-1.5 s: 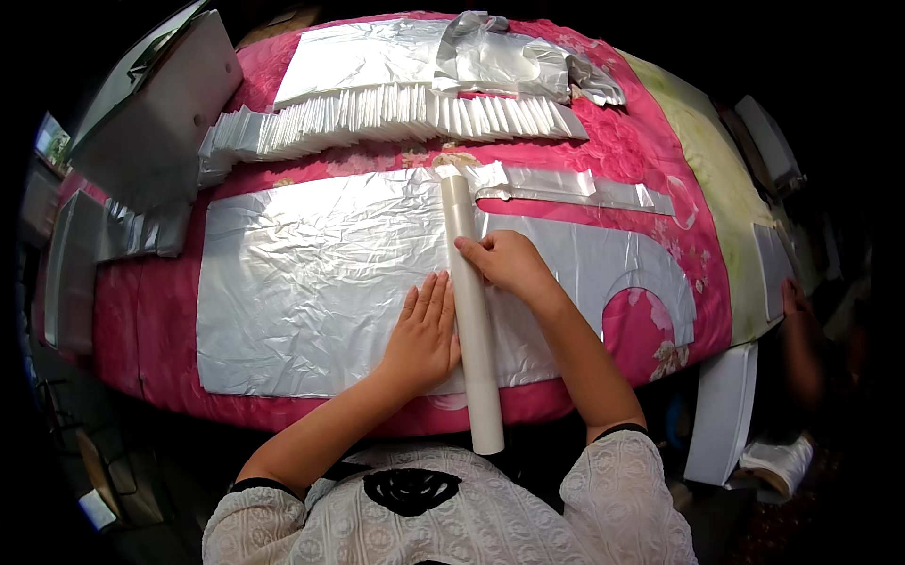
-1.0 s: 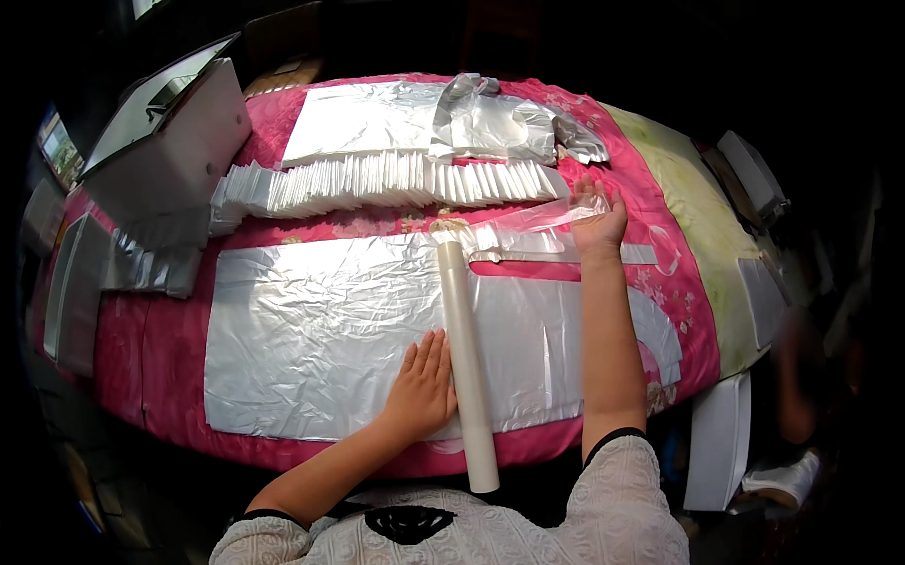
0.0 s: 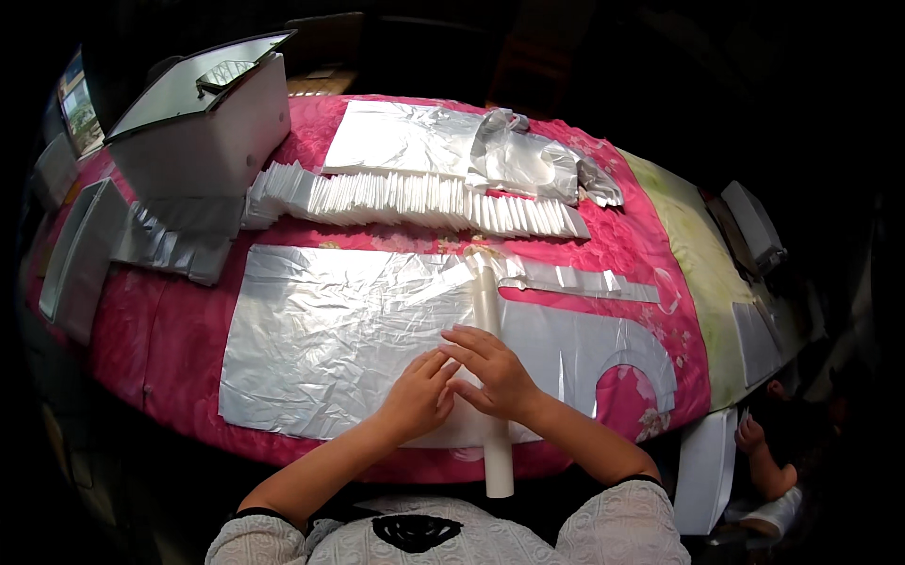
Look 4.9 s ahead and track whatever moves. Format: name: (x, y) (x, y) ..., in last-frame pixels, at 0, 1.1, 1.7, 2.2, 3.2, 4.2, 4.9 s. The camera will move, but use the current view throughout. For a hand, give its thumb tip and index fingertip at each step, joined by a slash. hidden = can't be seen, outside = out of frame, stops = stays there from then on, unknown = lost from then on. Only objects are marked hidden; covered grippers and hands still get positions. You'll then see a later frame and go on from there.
white plastic pipe: (492, 364) (322, 364) (264, 366) (401, 319) (443, 355) (391, 438) (391, 444)
thin white plastic apron: (371, 339) (310, 339) (268, 349) (409, 278) (452, 308) (413, 404) (415, 411)
left hand: (448, 392)/(457, 361) (281, 468)/(275, 440) (298, 481)/(270, 437) (381, 460)/(388, 423) (421, 499)/(443, 461) (371, 478)/(369, 480) (366, 504)/(360, 493)
right hand: (444, 387)/(439, 350) (345, 402)/(318, 365) (249, 367)/(277, 315) (373, 329)/(364, 293) (439, 442)/(425, 417) (383, 468)/(392, 449) (481, 314)/(482, 323)

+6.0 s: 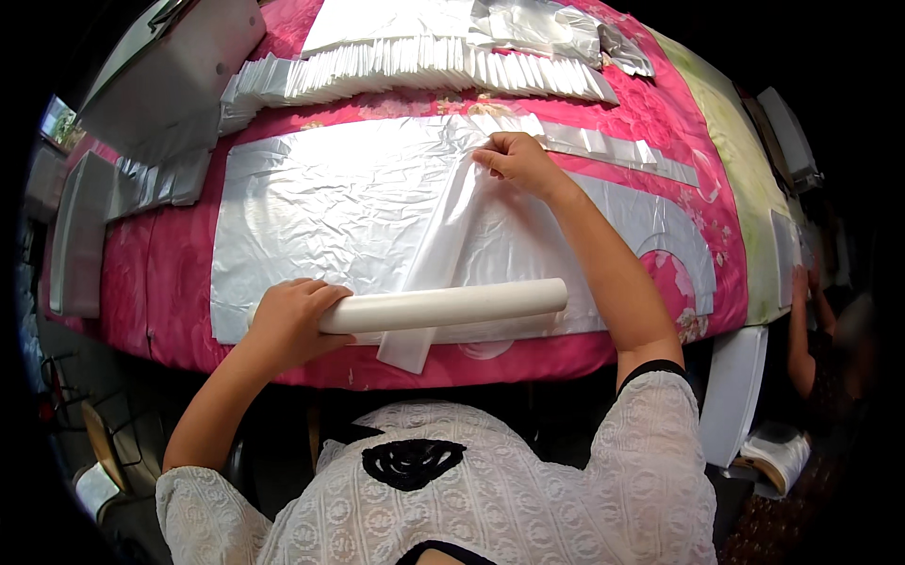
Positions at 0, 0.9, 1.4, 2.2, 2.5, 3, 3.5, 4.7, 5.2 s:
white plastic pipe: (410, 309) (447, 265) (448, 281) (435, 157) stops
thin white plastic apron: (441, 254) (436, 238) (431, 258) (432, 278) (429, 276) (431, 277) (433, 252) (432, 242) (432, 242)
left hand: (352, 339)/(348, 293) (444, 410)/(450, 340) (445, 386)/(461, 349) (411, 397)/(434, 378) (411, 382)/(431, 369) (402, 349)/(427, 306) (407, 294)/(399, 254) (464, 359)/(435, 280) (464, 368)/(440, 287)
right hand: (475, 155)/(481, 163) (477, 284)/(465, 242) (481, 289)/(458, 255) (466, 344)/(430, 316) (459, 330)/(438, 306) (464, 330)/(444, 313) (449, 273)/(458, 289) (446, 266)/(458, 281) (433, 322)/(421, 280)

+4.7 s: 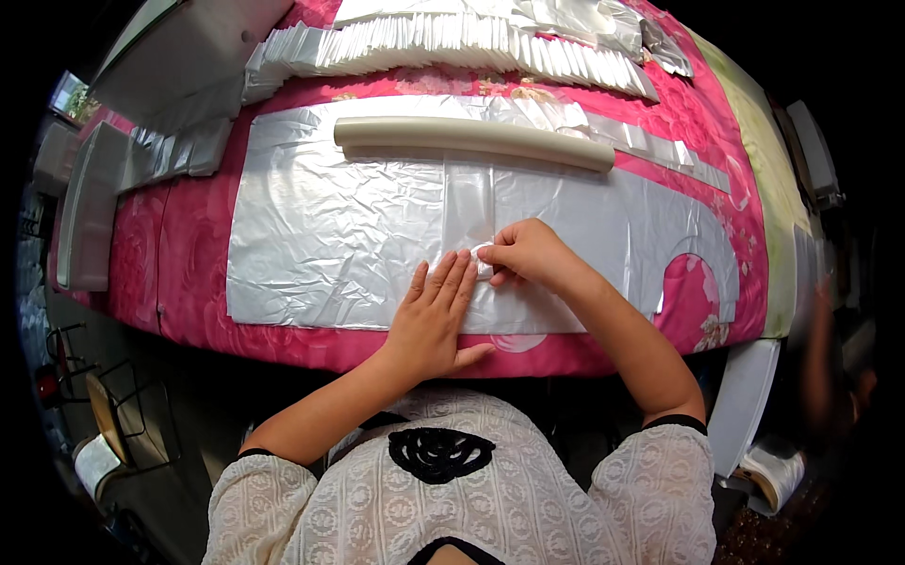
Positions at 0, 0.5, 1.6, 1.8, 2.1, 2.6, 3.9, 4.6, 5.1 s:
thin white plastic apron: (468, 226) (469, 226) (467, 217) (468, 224) (469, 225) (470, 252) (461, 256) (471, 253) (473, 253)
left hand: (492, 349)/(469, 266) (490, 358)/(473, 273) (472, 336)/(473, 271) (445, 294)/(461, 270) (445, 284)/(452, 274) (450, 328)/(457, 312) (444, 274)/(418, 233) (496, 310)/(481, 243) (508, 312)/(463, 227)
right hand: (480, 251)/(491, 268) (464, 309)/(456, 265) (478, 275)/(471, 233) (481, 254)/(474, 230) (482, 241)/(477, 232) (499, 286)/(478, 280) (489, 260)/(496, 275) stops

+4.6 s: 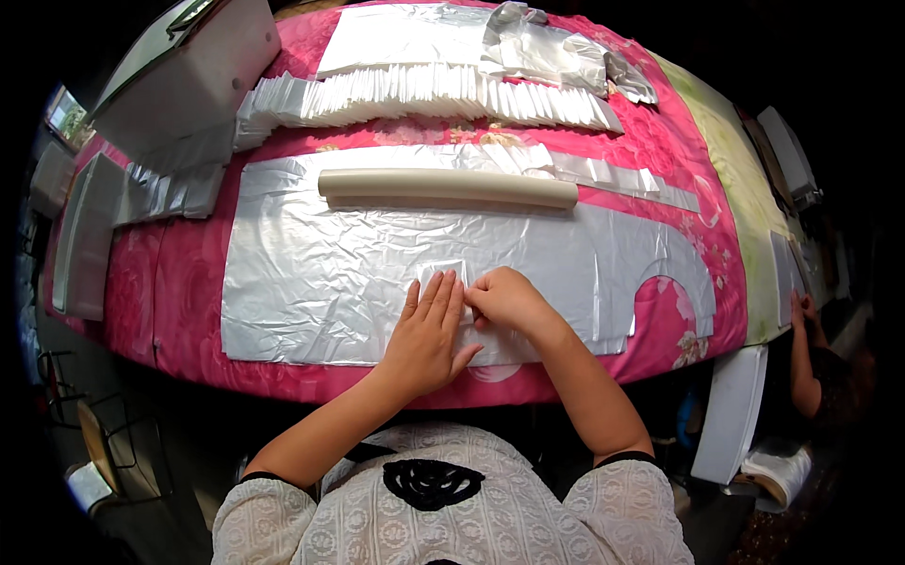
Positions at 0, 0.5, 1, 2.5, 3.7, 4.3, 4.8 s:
white plastic pipe: (450, 185) (450, 185) (450, 185) (450, 185) (447, 240) (488, 267) (511, 273)
thin white plastic apron: (448, 292) (450, 293) (450, 294) (552, 161) hidden hidden hidden
thin white plastic apron: (396, 254) (396, 254) (396, 254) (396, 254) (396, 254) (510, 260) (542, 269)
left hand: (473, 344)/(456, 283) (486, 346)/(440, 268) (479, 337)/(437, 263) (373, 383)/(365, 333) (478, 321)/(469, 254) (516, 362)/(518, 292) (526, 336)/(518, 258)
right hand: (464, 293)/(475, 316) (464, 294)/(476, 316) (461, 313)/(478, 306) (573, 166)/(569, 156) (516, 198)/(526, 174) (687, 181)/(683, 190) (602, 279)/(612, 243)

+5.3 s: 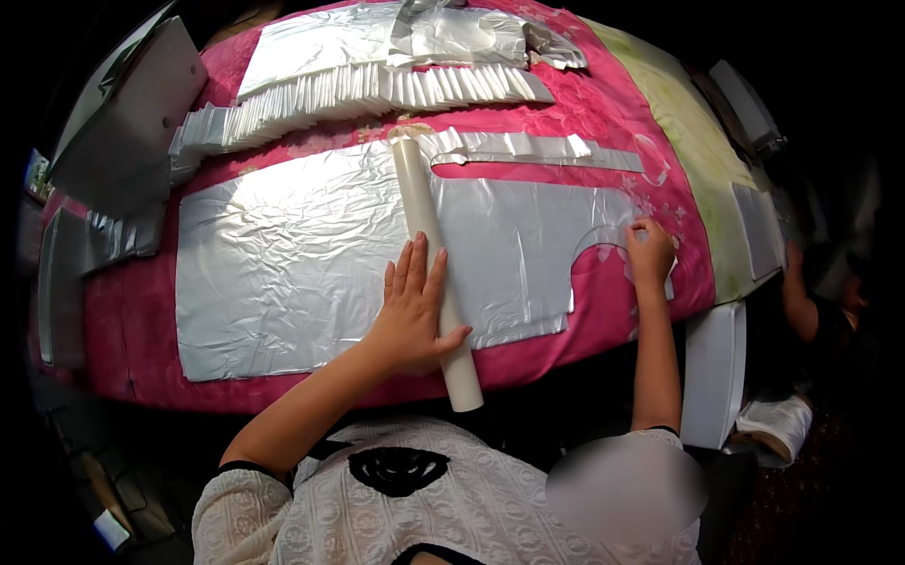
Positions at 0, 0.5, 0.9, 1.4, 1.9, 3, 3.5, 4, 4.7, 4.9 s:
white plastic pipe: (433, 266) (427, 261) (444, 269) (447, 272) (443, 273) (449, 254) (447, 270) (247, 300) (213, 305) (234, 288)
thin white plastic apron: (455, 254) (383, 264) (332, 267) (311, 264) (328, 255) (302, 253) (278, 265) (199, 286) (184, 279) (199, 261)
left hand: (461, 330)/(439, 249) (348, 314)/(357, 313) (224, 309)/(229, 308) (400, 290)/(399, 243) (423, 300)/(415, 248) (433, 297)/(425, 247) (344, 331)/(329, 271) (195, 410)/(195, 381) (237, 440)/(246, 397) (224, 434)/(279, 387)
right hand: (627, 228)/(633, 228) (410, 368)/(424, 340) (455, 397)/(483, 386) (460, 400)/(482, 389) (422, 206)/(451, 233) (206, 322)/(213, 263) (448, 332)/(433, 281) (236, 362)/(216, 334) (174, 313)/(201, 262) (185, 276)/(204, 254)

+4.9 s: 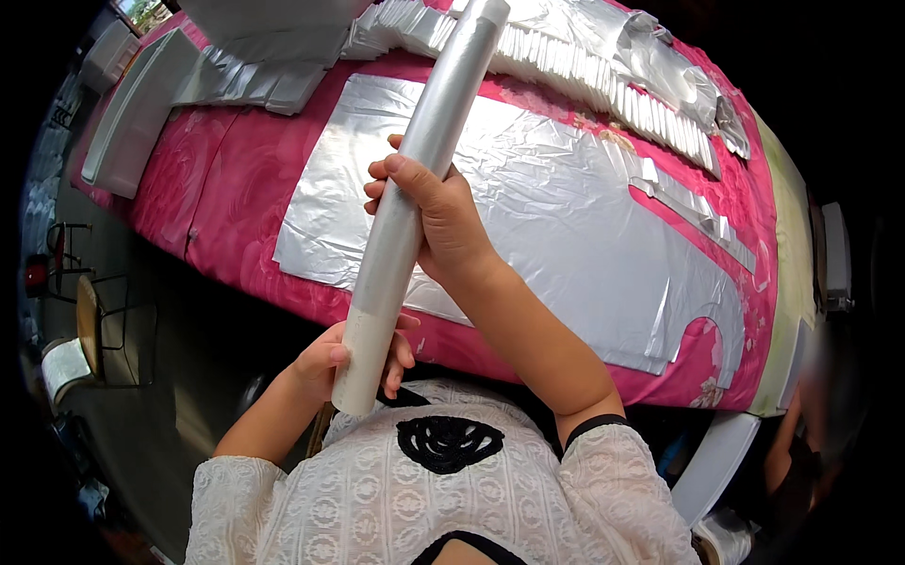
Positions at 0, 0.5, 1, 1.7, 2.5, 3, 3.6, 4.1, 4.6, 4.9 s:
white plastic pipe: (413, 198) (486, 254) (452, 308) (450, 340) (509, 267) (637, 231) (547, 159) stops
thin white plastic apron: (427, 155) (517, 218) (505, 264) (555, 246) (533, 236) (530, 249) (523, 251) (524, 260) stops
left hand: (342, 361)/(411, 323) (455, 315)/(458, 320) (406, 377)/(416, 377) (367, 377)/(385, 346) (486, 396)/(516, 334) (485, 390)/(523, 342) (490, 374)/(521, 345) (464, 376)/(482, 361) (475, 354)/(522, 300) (470, 349)/(521, 277)
right hand: (392, 160)/(392, 144) (481, 234)/(479, 216) (563, 195)/(561, 202) (630, 173)/(629, 182) (564, 222)/(572, 190) (634, 261)/(644, 229) (558, 176)/(552, 144) (532, 319)/(514, 291) (536, 305)/(522, 284) (536, 301)/(525, 283)

